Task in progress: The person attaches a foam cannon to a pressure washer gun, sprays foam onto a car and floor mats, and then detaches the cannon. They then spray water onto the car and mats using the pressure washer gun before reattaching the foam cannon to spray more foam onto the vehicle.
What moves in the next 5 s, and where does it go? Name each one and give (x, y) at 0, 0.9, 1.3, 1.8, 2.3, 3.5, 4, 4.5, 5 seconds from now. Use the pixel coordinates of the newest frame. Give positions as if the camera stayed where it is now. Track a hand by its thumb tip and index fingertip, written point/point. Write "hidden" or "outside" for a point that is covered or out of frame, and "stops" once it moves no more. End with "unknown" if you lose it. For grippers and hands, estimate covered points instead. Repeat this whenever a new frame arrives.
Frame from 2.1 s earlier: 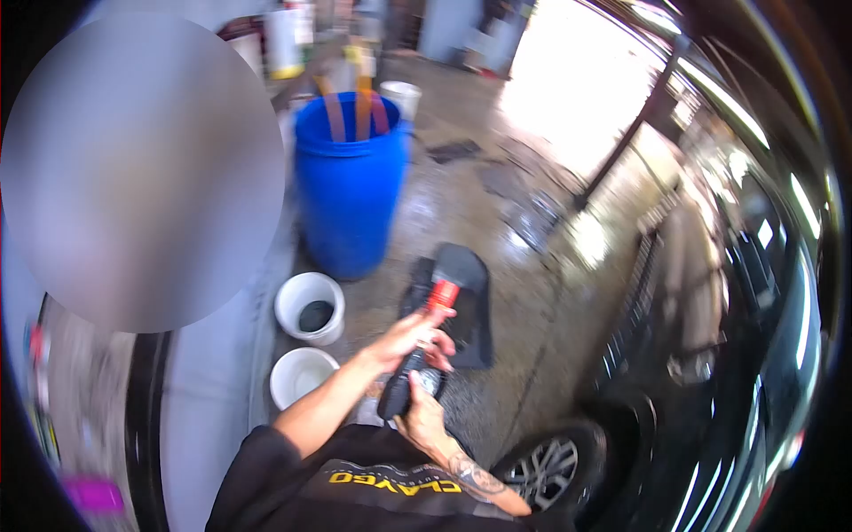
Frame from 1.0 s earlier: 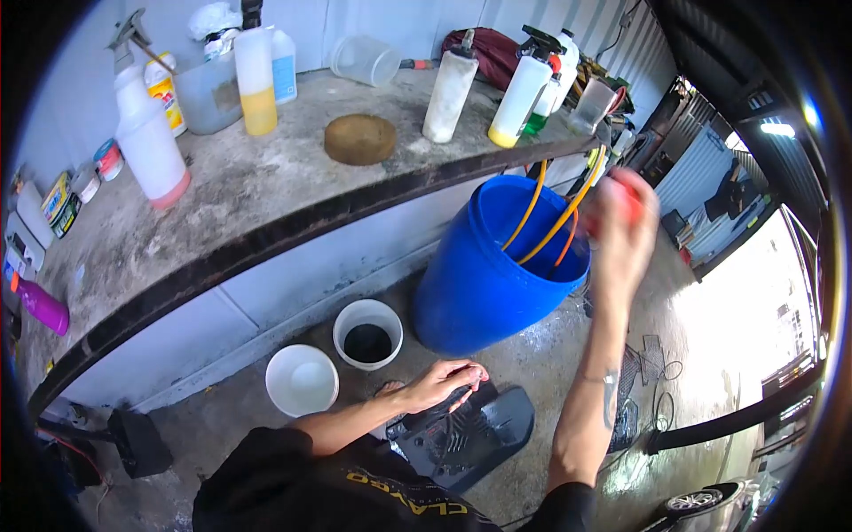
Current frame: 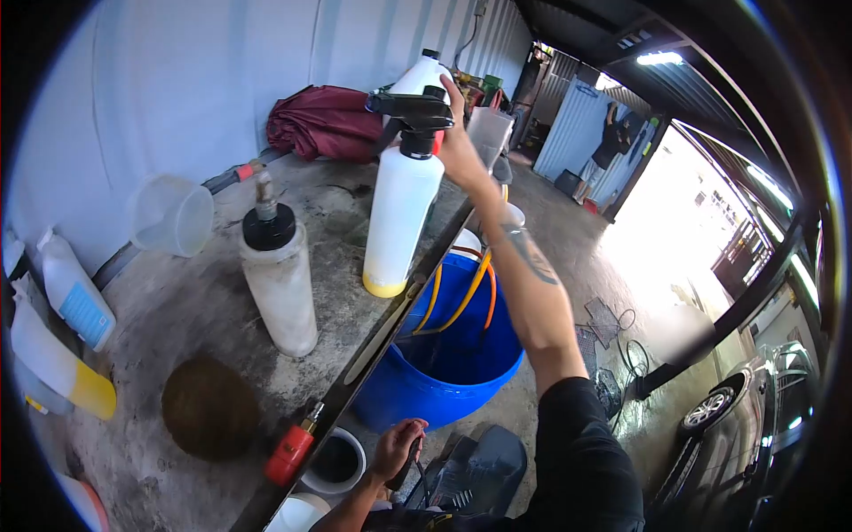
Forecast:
black pressure washer gun: (406, 462) (521, 527) outside outside outside outside outside outside outside
foam cannon with green soap bottle: (435, 133) (602, 526) outside hidden outside outside outside outside outside
left hand: (416, 428)/(426, 430) (547, 523)/(550, 521) outside outside outside outside outside outside outside
right hand: (409, 141)/(446, 80) (616, 524)/(626, 496) outside unknown

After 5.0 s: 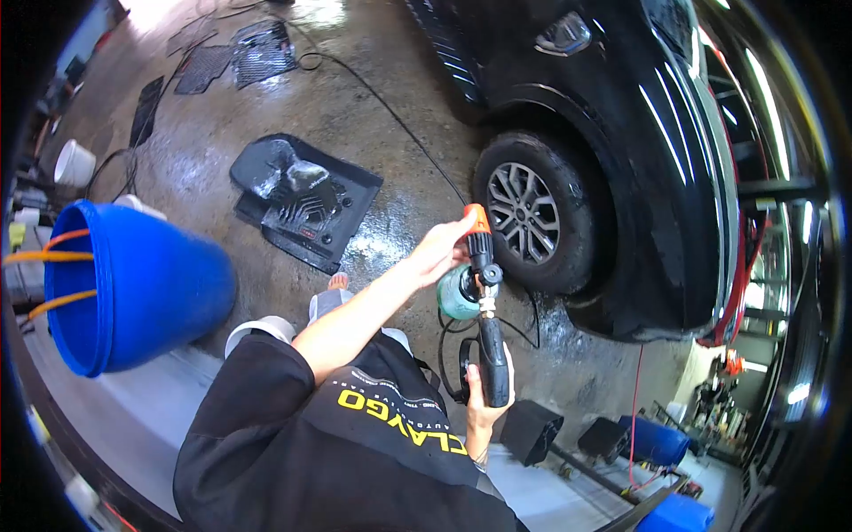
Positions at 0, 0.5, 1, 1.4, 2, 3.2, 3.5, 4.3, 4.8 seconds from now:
black pressure washer gun: (491, 364) (487, 368) (488, 356) (498, 354) (517, 362) (513, 333) (513, 328) (515, 314) (519, 311)
foam cannon with green soap bottle: (469, 273) (479, 271) (490, 263) (528, 237) (546, 232) (531, 206) (526, 202) (530, 190) (538, 184)
left hand: (471, 219)/(483, 232) (494, 211)/(503, 224) (502, 274)/(515, 245) (542, 277)/(537, 238) (565, 283)/(576, 240) (556, 244)/(546, 211) (555, 249)/(550, 222) (543, 233)/(549, 185) (549, 230)/(555, 186)
right hand: (470, 367)/(497, 349) (468, 366)/(502, 352) (468, 354)/(505, 341) (477, 346)/(515, 337) (495, 355)/(539, 346) (487, 330)/(525, 319) (490, 325)/(526, 313) (490, 311)/(529, 299) (493, 308)/(530, 297)

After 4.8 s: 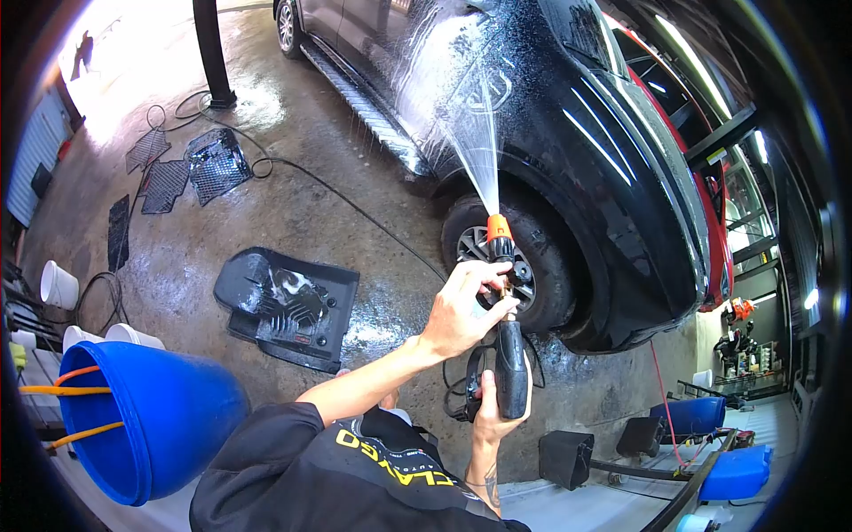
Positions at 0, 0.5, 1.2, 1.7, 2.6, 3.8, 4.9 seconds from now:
black pressure washer gun: (509, 371) (507, 369) (521, 362) (506, 341) (246, 224) (132, 117) (102, 143)
foam cannon with green soap bottle: (495, 267) (487, 268) (499, 265) (457, 315) (230, 241) (128, 133) (91, 157)
left hand: (513, 305)/(508, 269) (521, 303)/(513, 257) (524, 302)/(512, 250) (296, 363)/(284, 362) (290, 469)/(296, 478) (139, 283)/(144, 288) (82, 183)/(86, 186)
right hand: (487, 375)/(515, 357) (487, 373)/(516, 354) (498, 369)/(527, 350) (494, 353)/(505, 334) (242, 232)/(247, 213) (131, 120)/(134, 120) (100, 147)/(103, 142)

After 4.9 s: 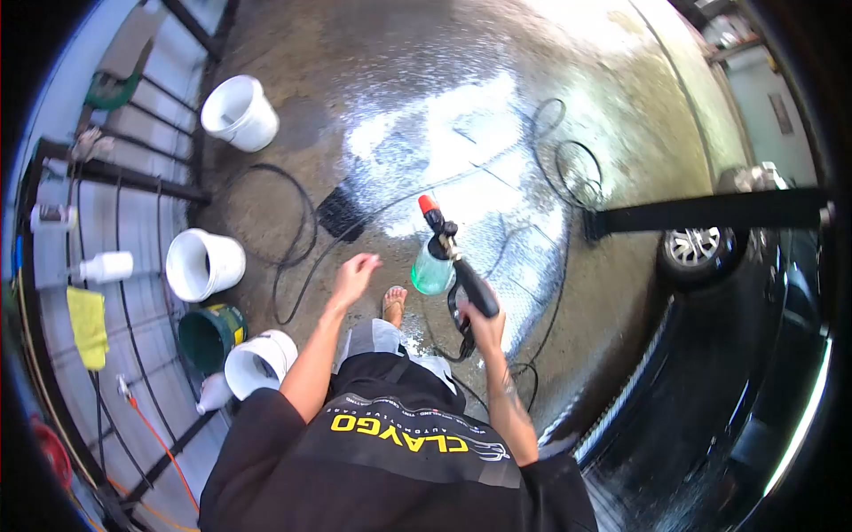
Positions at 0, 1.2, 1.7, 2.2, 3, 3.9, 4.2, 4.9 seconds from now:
black pressure washer gun: (474, 291) outside outside outside outside outside outside outside
foam cannon with green soap bottle: (434, 253) (486, 528) outside outside (513, 529) (598, 528) (595, 519) outside
left hand: (375, 257)/(377, 261) outside/(523, 530) outside outside outside (573, 417)/(567, 408) (470, 317)/(459, 306) (487, 344)/(478, 336)
right hand: (463, 305)/(476, 282) outside outside outside outside outside outside outside

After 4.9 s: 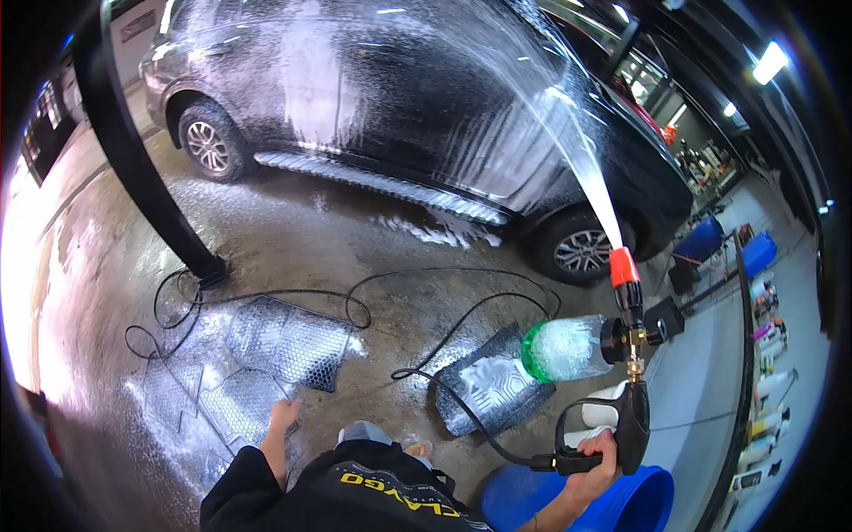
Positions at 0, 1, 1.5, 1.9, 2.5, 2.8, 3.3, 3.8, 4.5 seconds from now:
black pressure washer gun: (628, 428) (639, 447) (639, 430) (636, 417) (603, 406) (581, 365) (531, 320) (524, 366) (609, 397)
foam cannon with green soap bottle: (586, 343) (619, 408) (609, 400) (616, 387) (580, 378) (560, 346) (511, 291) (538, 346) (639, 403)
left hand: (295, 402)/(293, 411) (395, 399)/(385, 402) (343, 426)/(339, 436) (377, 417)/(370, 426) (433, 343)/(426, 345) (532, 327)/(527, 328) (524, 280)/(529, 301) (553, 350)/(542, 363) (631, 403)/(627, 404)
right hand: (609, 435)/(598, 453) (629, 449)/(632, 449) (631, 431)/(632, 432) (628, 416)/(629, 418) (598, 403)/(601, 406) (575, 364)/(578, 368) (523, 320)/(538, 318) (575, 380)/(583, 379) (679, 390)/(684, 401)

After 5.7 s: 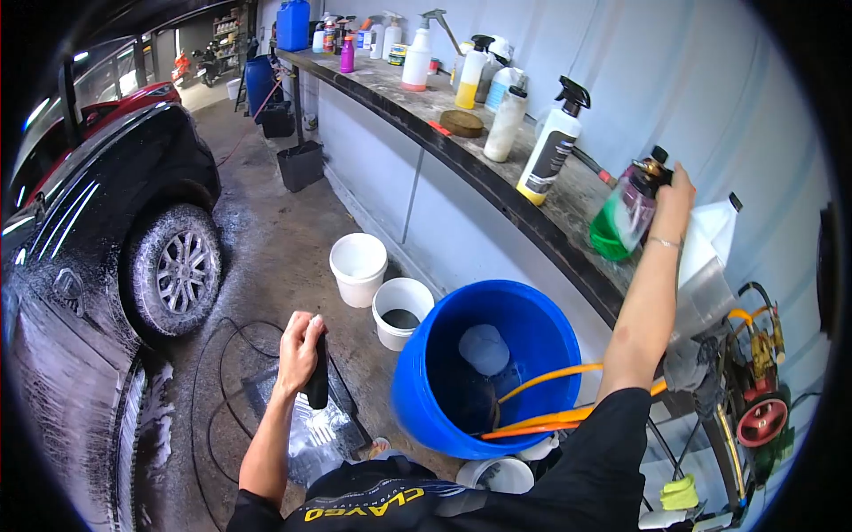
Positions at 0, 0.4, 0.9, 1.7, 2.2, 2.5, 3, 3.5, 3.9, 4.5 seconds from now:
black pressure washer gun: (317, 372) (306, 369) (276, 398) (191, 451) (155, 450) (162, 381) (246, 211) (232, 177) (222, 190) (219, 204)
red pressure washer nozzle: (439, 129) (439, 129) (345, 182) (121, 389) (100, 402) (112, 351) (204, 197) (192, 178) (189, 200) (198, 211)
left hand: (319, 321)/(319, 332) (297, 326)/(301, 334) (274, 352)/(272, 356) (179, 411)/(176, 408) (129, 418)/(138, 411) (126, 357)/(139, 355) (195, 301)/(203, 304) (207, 334)/(216, 337) (173, 299)/(177, 298) (120, 252)/(116, 239)
right hand: (667, 179)/(674, 165) (589, 111)/(634, 130) (444, 120)/(449, 121) (138, 358)/(131, 344) (125, 402)/(115, 366) (178, 417)/(171, 393) (243, 218)/(247, 227) (232, 184)/(235, 185) (223, 189)/(223, 198) (221, 198)/(229, 206)

